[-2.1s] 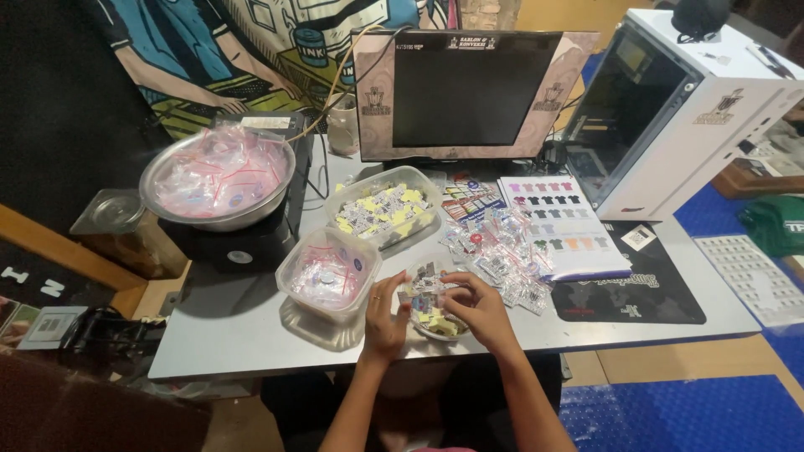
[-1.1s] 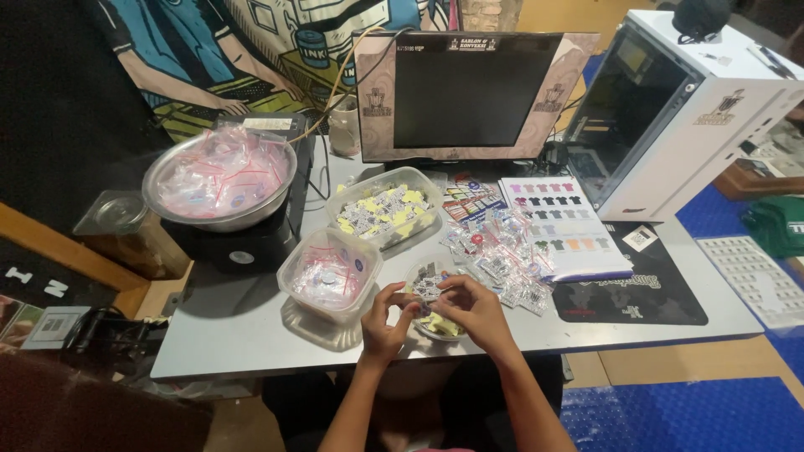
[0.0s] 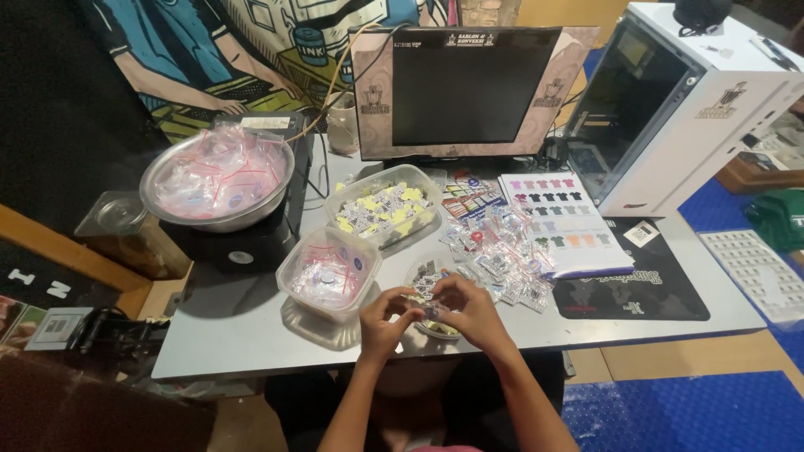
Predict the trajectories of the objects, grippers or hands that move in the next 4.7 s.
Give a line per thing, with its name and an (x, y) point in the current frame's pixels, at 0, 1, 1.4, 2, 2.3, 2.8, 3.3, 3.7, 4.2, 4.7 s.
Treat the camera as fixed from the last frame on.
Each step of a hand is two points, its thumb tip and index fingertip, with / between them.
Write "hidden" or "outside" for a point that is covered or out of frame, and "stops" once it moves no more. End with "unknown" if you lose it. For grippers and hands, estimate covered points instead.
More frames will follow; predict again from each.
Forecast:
left hand: (424, 310)/(412, 291) (425, 308)/(414, 298) (422, 302)/(416, 304) (413, 301)/(410, 288) (425, 304)/(422, 292) (424, 305)/(424, 290) (442, 331)/(433, 297) (441, 328)/(431, 297) (430, 314)/(417, 288) (428, 308)/(418, 287)
right hand: (429, 315)/(432, 292) (437, 314)/(441, 288) (436, 316)/(436, 292) (440, 315)/(440, 290) (442, 311)/(446, 285) (445, 305)/(449, 281) (442, 315)/(435, 287) (437, 315)/(432, 290) (450, 301)/(449, 288) (461, 288)/(458, 283)

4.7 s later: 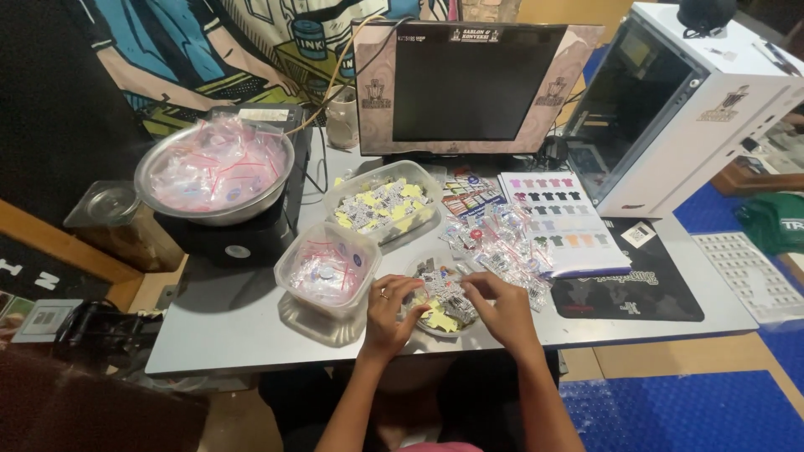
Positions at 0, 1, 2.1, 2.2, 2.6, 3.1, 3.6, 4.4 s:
small clear zip bag with stickers: (416, 299) (422, 298) (426, 300) (426, 300) (428, 293) stops
small printed sticker: (466, 282) (438, 292) (430, 291) (430, 291) (430, 284) hidden hidden hidden
left hand: (430, 306)/(421, 284) (437, 310)/(425, 284) (441, 319)/(435, 293) (440, 318)/(434, 293) (422, 306)/(418, 279) (420, 299)/(413, 280) (426, 302)/(416, 285) (420, 296)/(419, 286)
right hand: (464, 286)/(460, 281) (447, 303)/(443, 293) (437, 307)/(434, 278) (435, 306)/(432, 279) (444, 305)/(448, 280) (440, 304)/(447, 283) (440, 314)/(442, 290) (447, 303)/(446, 289)

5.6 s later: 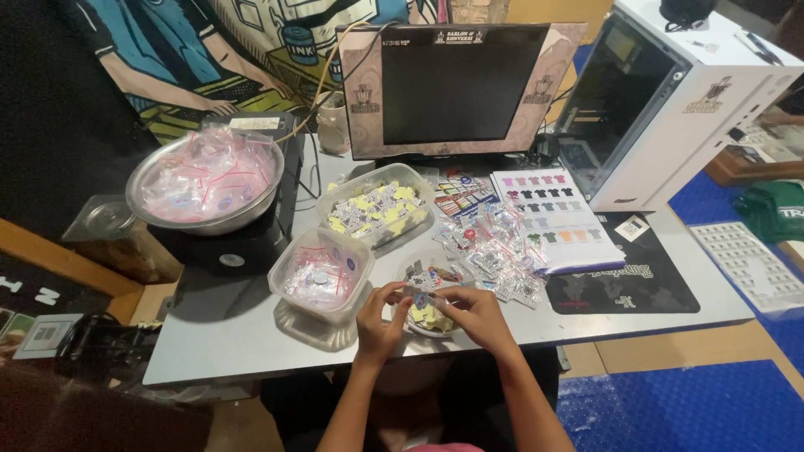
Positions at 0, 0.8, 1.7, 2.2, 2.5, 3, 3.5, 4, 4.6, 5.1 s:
left hand: (411, 298)/(402, 283) (427, 309)/(400, 271) (426, 310)/(407, 289) (411, 299)/(408, 298) (414, 301)/(413, 299) (413, 300)/(415, 298) (408, 296)/(406, 299) (401, 291)/(402, 293) (405, 293)/(398, 276) (427, 309)/(413, 287)
right hand: (433, 305)/(430, 295) (437, 303)/(437, 291) (439, 301)/(436, 290) (435, 304)/(433, 289) (436, 305)/(437, 294) (438, 300)/(434, 294) (439, 300)/(441, 288) (440, 291)/(442, 276) (433, 297)/(436, 292) (417, 311)/(419, 306)

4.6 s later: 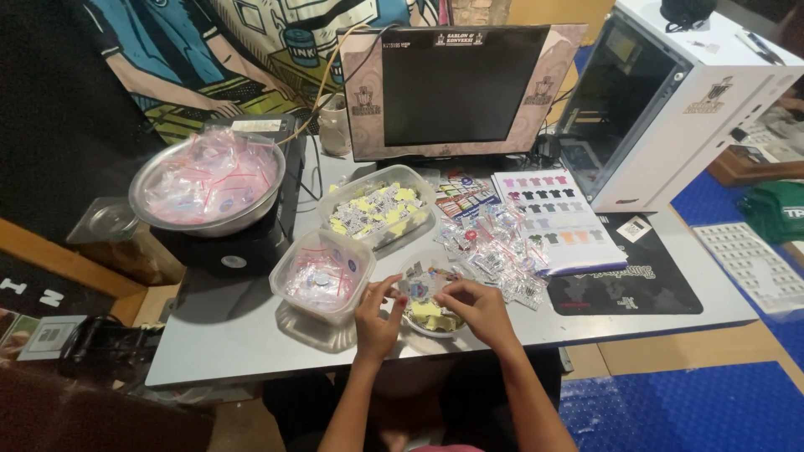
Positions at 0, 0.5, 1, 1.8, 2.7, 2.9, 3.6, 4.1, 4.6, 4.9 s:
small clear zip bag with stickers: (420, 291) (411, 304) (407, 302) (409, 301) (413, 303) (412, 303) (416, 305) (414, 304) (416, 297) (417, 295)
small printed sticker: hidden hidden hidden (438, 307) (426, 299) (424, 299) (420, 297) (418, 295) hidden hidden
left hand: (406, 295)/(398, 277) (428, 310)/(414, 288) (428, 308)/(405, 275) (428, 310)/(407, 279) (431, 312)/(414, 283) (430, 314)/(414, 284) (430, 317)/(413, 287) (436, 322)/(411, 282) (400, 300)/(389, 277) (406, 303)/(394, 278)
right hand: (434, 298)/(437, 293) (417, 312)/(419, 307) (438, 329)/(437, 311) (447, 304)/(441, 298) (438, 303)/(429, 297) (435, 303)/(424, 294) (425, 306)/(423, 277) (424, 307)/(424, 283) (425, 305)/(430, 282) (426, 309)/(431, 288)

